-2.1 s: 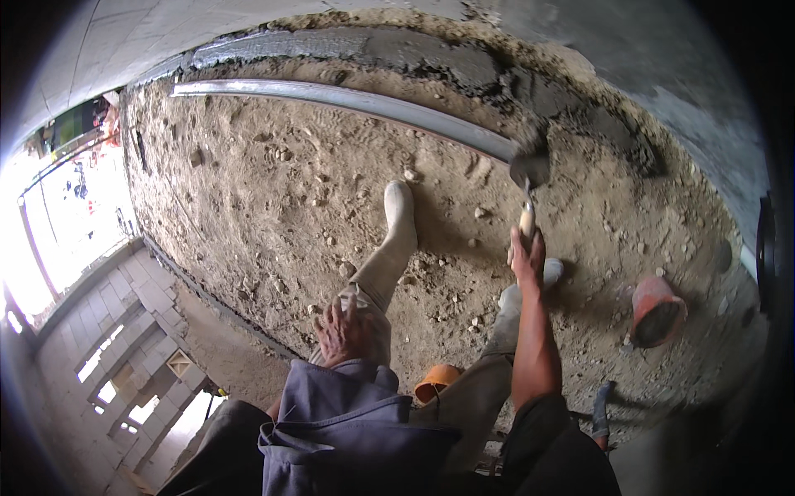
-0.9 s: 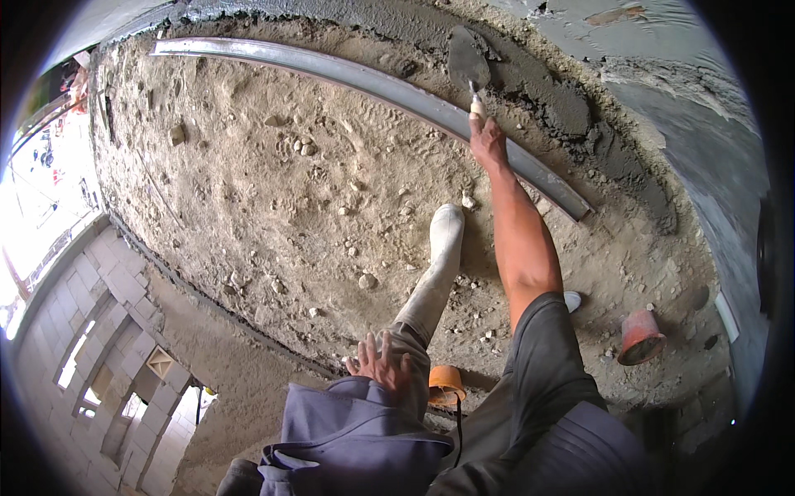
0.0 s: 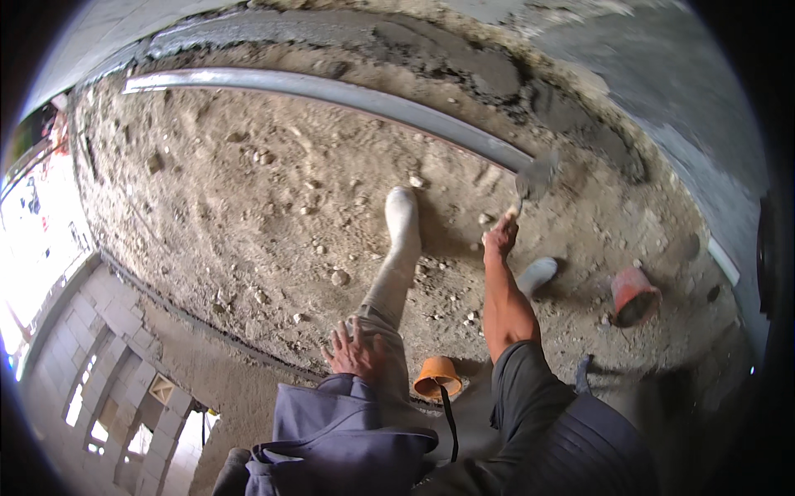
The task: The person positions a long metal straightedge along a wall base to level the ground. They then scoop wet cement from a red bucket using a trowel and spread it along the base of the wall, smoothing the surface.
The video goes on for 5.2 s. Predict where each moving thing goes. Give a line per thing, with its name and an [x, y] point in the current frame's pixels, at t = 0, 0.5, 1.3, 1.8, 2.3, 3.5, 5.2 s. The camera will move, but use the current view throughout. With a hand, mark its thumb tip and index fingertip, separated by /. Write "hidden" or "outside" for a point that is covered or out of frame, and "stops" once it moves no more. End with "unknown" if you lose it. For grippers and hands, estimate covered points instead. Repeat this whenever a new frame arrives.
wooden-handled trowel: [530, 186] [600, 276] [573, 230] hidden hidden [508, 150] [508, 150]
long metal straightedge: [354, 98] [354, 98] [354, 98] [354, 98] [317, 112] [362, 28] [365, 22]
left hand: [377, 338]/[352, 317] [394, 344]/[369, 322] [280, 271]/[277, 251] [191, 129]/[192, 120] [209, 89]/[222, 65] [208, 33]/[213, 10] [197, 32]/[206, 9]
right hand: [499, 213]/[504, 220] [575, 278]/[578, 288] [527, 227]/[536, 223] [360, 119]/[367, 103] [350, 113]/[363, 82] [364, 48]/[374, 13] [350, 37]/[359, 1]

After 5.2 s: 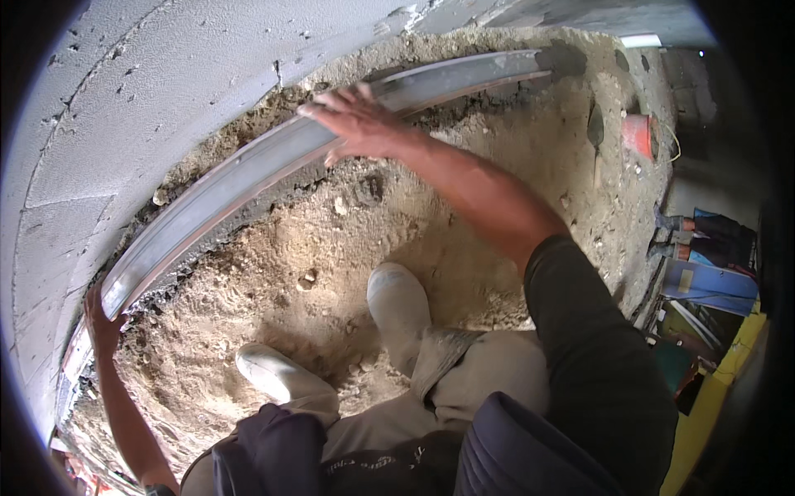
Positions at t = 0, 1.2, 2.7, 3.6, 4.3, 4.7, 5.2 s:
long metal straightedge: [255, 167] [258, 169] [256, 171] [240, 317] hidden hidden hidden
left hand: [117, 318]/[99, 280] [115, 317]/[97, 282] [124, 304]/[106, 268] [190, 360]/[162, 327] unknown
right hand: [331, 162]/[302, 108] [334, 169]/[301, 116] [363, 152]/[338, 100] [450, 231]/[447, 169] unknown

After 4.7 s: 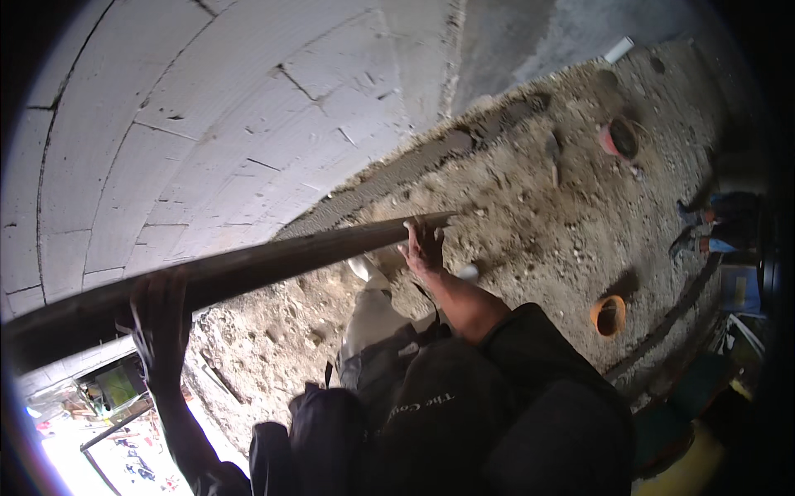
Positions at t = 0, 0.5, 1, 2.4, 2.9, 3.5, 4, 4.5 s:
long metal straightedge: [280, 259] [295, 144] [328, 106] [610, 81] [610, 81] [610, 81] hidden hidden
red cement bucket: [619, 139] [619, 139] [619, 139] [609, 141] [614, 132] [591, 157] [591, 160] [590, 166]
left hand: [178, 309]/[177, 272] [194, 122]/[252, 72] [299, 16]/outside [622, 215]/[608, 201] [625, 208]/[615, 206] [622, 188]/[612, 191] [613, 169]/[606, 173] [610, 149]/[608, 155]
right hand: [401, 247]/[410, 222] [590, 353]/[607, 346] [576, 337]/[591, 334] [634, 149]/[639, 152] [626, 129]/[625, 131] [608, 147]/[608, 155] [604, 167]/[600, 171] [563, 125]/[562, 126]

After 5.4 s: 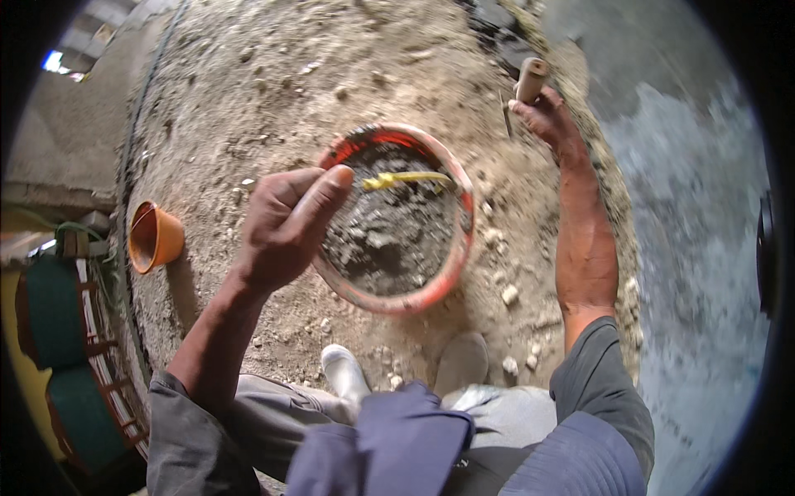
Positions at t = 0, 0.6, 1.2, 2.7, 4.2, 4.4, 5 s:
wooden-handled trowel: [514, 104] [608, 260] [447, 268] [524, 294] [407, 328] [406, 322] [419, 314]
red cement bucket: [391, 219] [392, 314] [389, 244] [405, 237] [399, 258] [396, 258] [407, 257]
left hand: [342, 174]/[328, 219] [329, 205]/[309, 245] [291, 181]/[309, 187] [313, 142]/[348, 148] [303, 170]/[331, 175] [302, 171]/[332, 175] [311, 166]/[340, 171]
right hand: [512, 102]/[515, 91] [602, 268]/[598, 257] [527, 342]/[538, 325] [548, 353]/[551, 322] [450, 364]/[455, 343] [452, 360]/[455, 338] [459, 348]/[465, 323]

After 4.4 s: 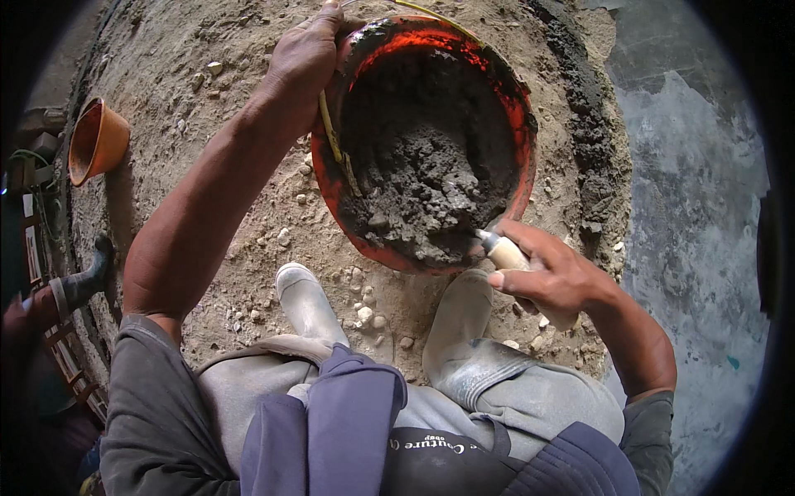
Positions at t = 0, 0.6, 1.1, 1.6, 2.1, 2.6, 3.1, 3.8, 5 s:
wooden-handled trowel: [452, 221] [473, 203] [522, 208] [648, 297] [644, 266] [514, 211] [441, 227] [540, 210] [612, 224]
red cement bucket: [422, 144] [435, 147] [432, 140] [403, 129] [415, 135] [432, 152] [422, 153] [417, 148] [448, 153]
left hand: [326, 10]/[359, 30] [343, 4]/[371, 26] [344, 0]/[372, 23] outside/[361, 13] outside/[371, 13] outside/[389, 15] [346, 1]/[381, 15] outside/[383, 16] outside/[427, 23]
right hand: [501, 281]/[494, 256] [509, 266]/[511, 236] [556, 285]/[547, 248] [631, 355]/[639, 334] [613, 312]/[629, 306] [539, 275]/[540, 250] [476, 289]/[477, 266] [558, 289]/[550, 249] [615, 298]/[627, 286]

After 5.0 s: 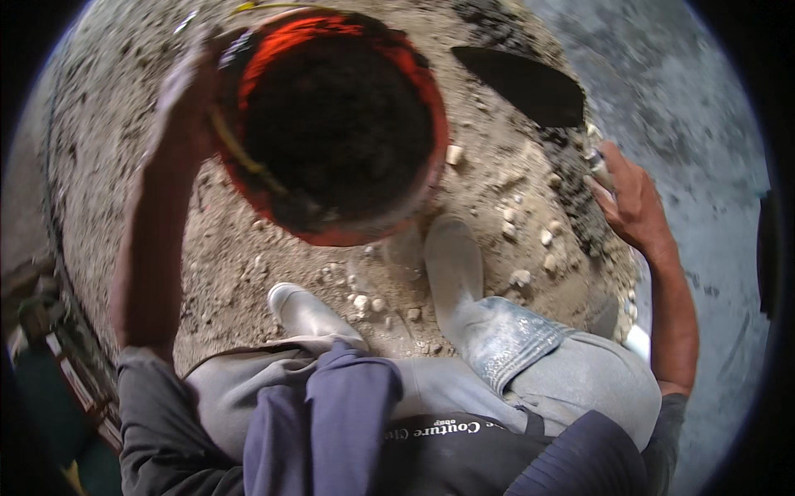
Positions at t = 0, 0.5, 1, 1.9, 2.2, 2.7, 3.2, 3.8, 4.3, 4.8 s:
wooden-handled trowel: [547, 99] [407, 158] [373, 178] [536, 166] [651, 259] [663, 196] [435, 163] [331, 192] [509, 183] [622, 295]
red cement bucket: [332, 126] [313, 139] [310, 141] [289, 142] [278, 131] [291, 136] [327, 144] [296, 150] [271, 131] [259, 120]
left hand: [205, 38]/[244, 36] [184, 51]/[228, 49] [198, 53]/[254, 53] [151, 92]/[185, 76] [156, 78]/[188, 70] [159, 88]/[185, 80] [192, 51]/[239, 47] [162, 78]/[207, 66] [180, 133]/[166, 95] [164, 107]/[171, 95]
right hand: [595, 176]/[601, 156] [444, 201]/[442, 174] [406, 227]/[411, 196] [561, 246]/[553, 217] [634, 302]/[646, 287] [650, 254]/[665, 245] [459, 192]/[461, 169] [378, 240]/[389, 219] [534, 268]/[531, 235] [613, 321]/[626, 313]

